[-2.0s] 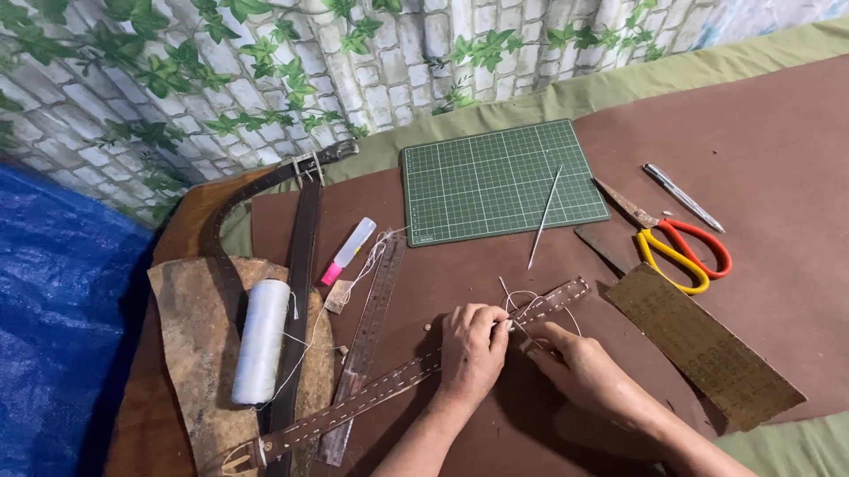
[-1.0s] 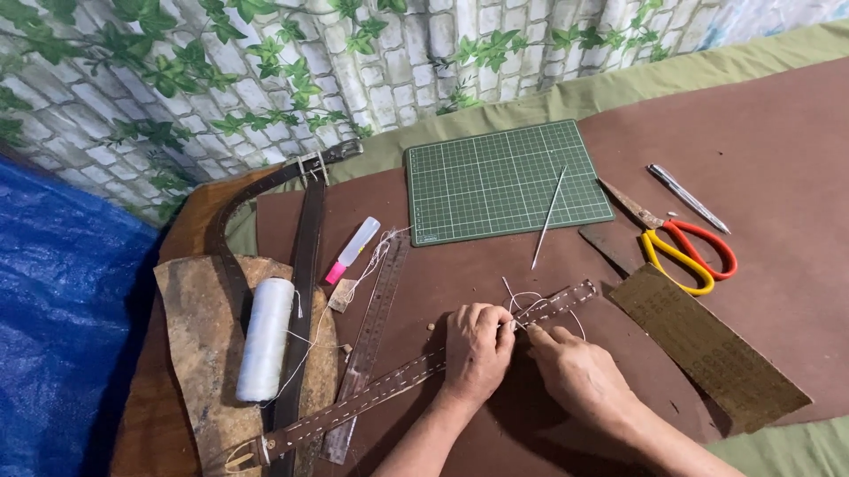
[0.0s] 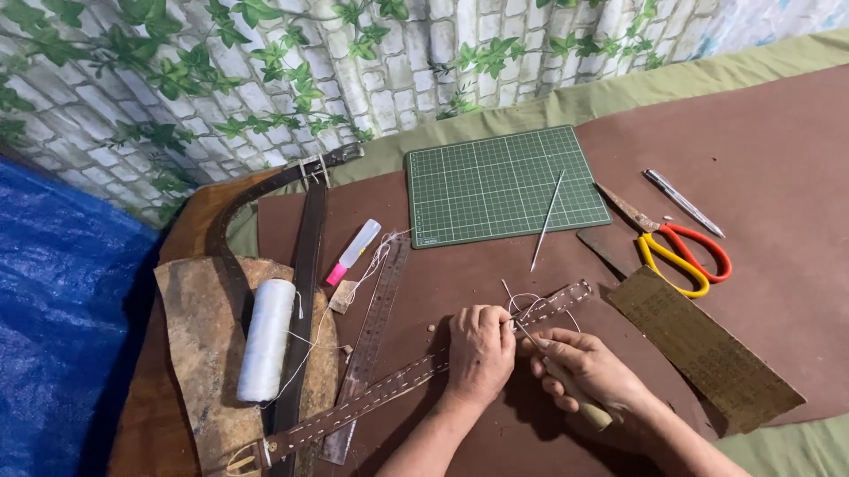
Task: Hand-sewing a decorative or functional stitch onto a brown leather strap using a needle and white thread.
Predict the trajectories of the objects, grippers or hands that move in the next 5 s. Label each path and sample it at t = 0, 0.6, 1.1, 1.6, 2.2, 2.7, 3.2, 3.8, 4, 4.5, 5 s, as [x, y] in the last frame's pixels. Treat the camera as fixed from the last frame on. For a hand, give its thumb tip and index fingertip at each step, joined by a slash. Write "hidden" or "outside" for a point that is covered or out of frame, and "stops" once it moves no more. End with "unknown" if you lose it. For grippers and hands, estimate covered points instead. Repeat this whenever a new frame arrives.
wooden-handled stitching awl: [560, 374] [555, 370] [557, 362] [556, 361] [557, 366] [549, 355] [540, 360] [564, 376] [557, 372] [557, 377] [560, 369]
right hand: [540, 342]/[523, 347] [542, 378]/[537, 356] [549, 375]/[548, 348] [546, 371]/[549, 349] [544, 366]/[551, 379] [543, 377]/[543, 354] [545, 387]/[535, 368] [558, 358]/[545, 355] [543, 383]/[555, 365] [552, 357]/[545, 367] [549, 379]/[552, 363]

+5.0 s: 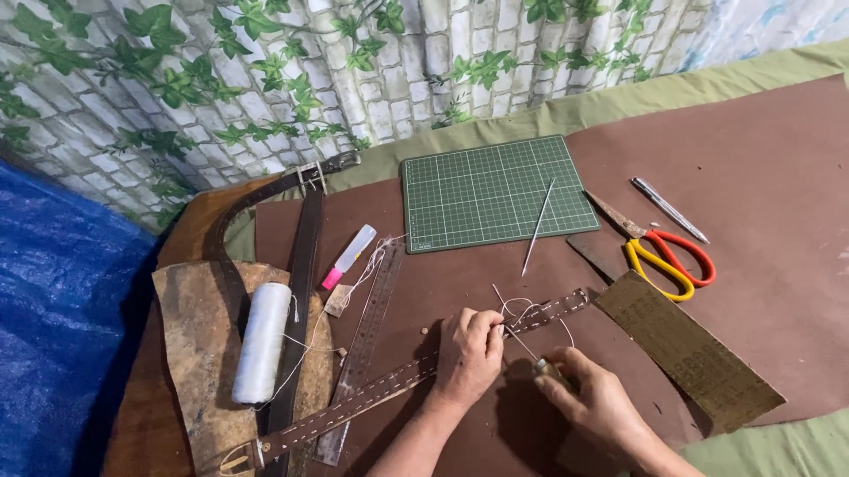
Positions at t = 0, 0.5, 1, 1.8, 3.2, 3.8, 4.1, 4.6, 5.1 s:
wooden-handled stitching awl: [549, 371] [549, 360] [567, 370] [561, 292] [561, 296] [569, 290] stops
white stitching thread: [531, 305] [531, 305] [531, 305] [521, 312] [513, 311] [533, 308] [532, 311] [513, 303] [509, 311]
left hand: [495, 328]/[498, 319] [497, 325]/[499, 320] [495, 325]/[499, 319] [500, 302]/[493, 306] [486, 316]/[492, 306] [534, 317]/[519, 312] [524, 311]/[527, 311] [499, 307]/[501, 305] [492, 309]/[495, 311]
right hand: [539, 381]/[542, 365] [551, 381]/[546, 351] [564, 389]/[562, 354] [546, 317]/[552, 294] stops

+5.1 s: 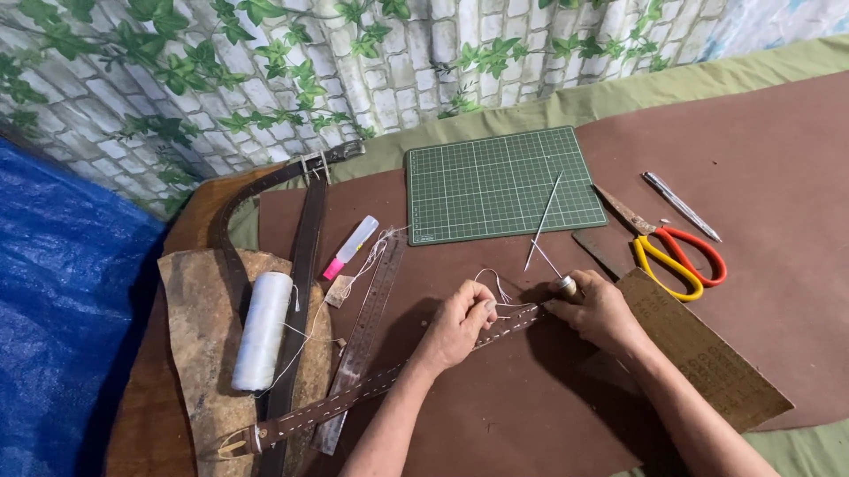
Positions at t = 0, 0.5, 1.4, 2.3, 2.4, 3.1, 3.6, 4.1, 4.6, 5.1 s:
wooden-handled stitching awl: [566, 285] [566, 286] [567, 286] [677, 316] [728, 321] [548, 376] [539, 368] stops
white stitching thread: [507, 305] [495, 304] [542, 296] [557, 324] [562, 329] [579, 327] stops
left hand: [490, 302]/[493, 304] [467, 292]/[474, 287] [497, 323]/[490, 311] [499, 330]/[492, 328] [492, 325]/[492, 324] stops
right hand: [548, 311]/[551, 292] [547, 313]/[551, 292] [546, 314]/[554, 291] [651, 328]/[672, 302] [704, 333]/[721, 302] [541, 386]/[536, 356] [531, 377]/[526, 349] stops

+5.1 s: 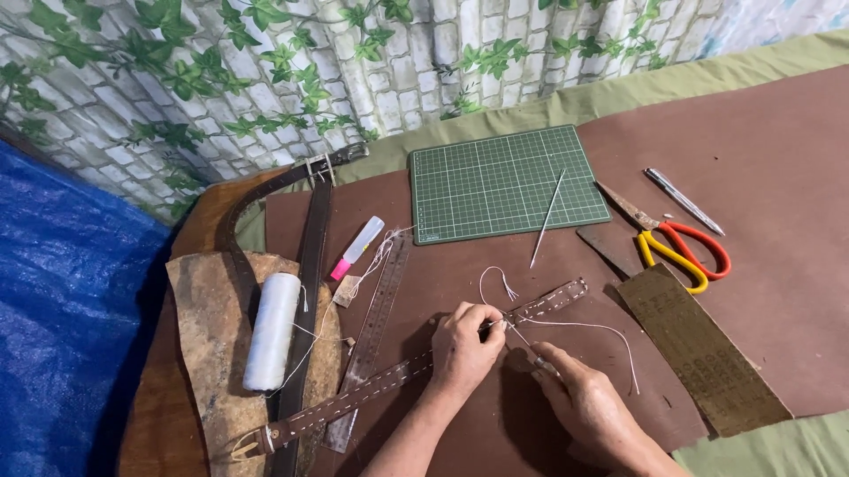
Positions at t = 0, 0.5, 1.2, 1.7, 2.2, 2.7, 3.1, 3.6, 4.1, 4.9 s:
wooden-handled stitching awl: [545, 364] [547, 364] [550, 360] [544, 357] [557, 362] [546, 346] [558, 352] [543, 337] [529, 327] [545, 347]
white stitching thread: [586, 325] [585, 323] [589, 325] [591, 325] [588, 324] [594, 327] [515, 320] [602, 326] stops
right hand: [539, 375]/[533, 349] [538, 373]/[532, 349] [544, 369]/[538, 346] [536, 370]/[531, 346] [544, 360]/[542, 356] [541, 341]/[513, 294] [544, 336]/[510, 293] [530, 333]/[505, 305] [525, 333]/[507, 318] [521, 327]/[510, 322]

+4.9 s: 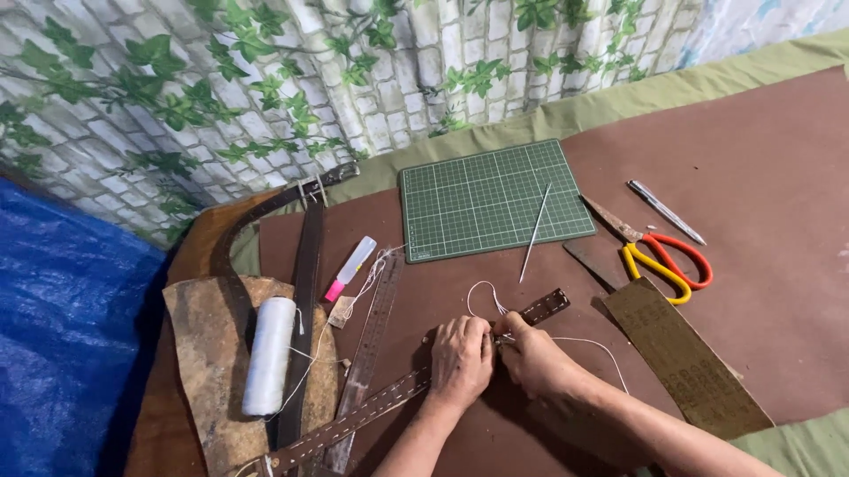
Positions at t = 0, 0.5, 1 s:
wooden-handled stitching awl: [534, 366] [545, 378] [549, 375]
right hand: [511, 346]/[500, 341] [511, 352]/[499, 329] [516, 350]/[502, 322]

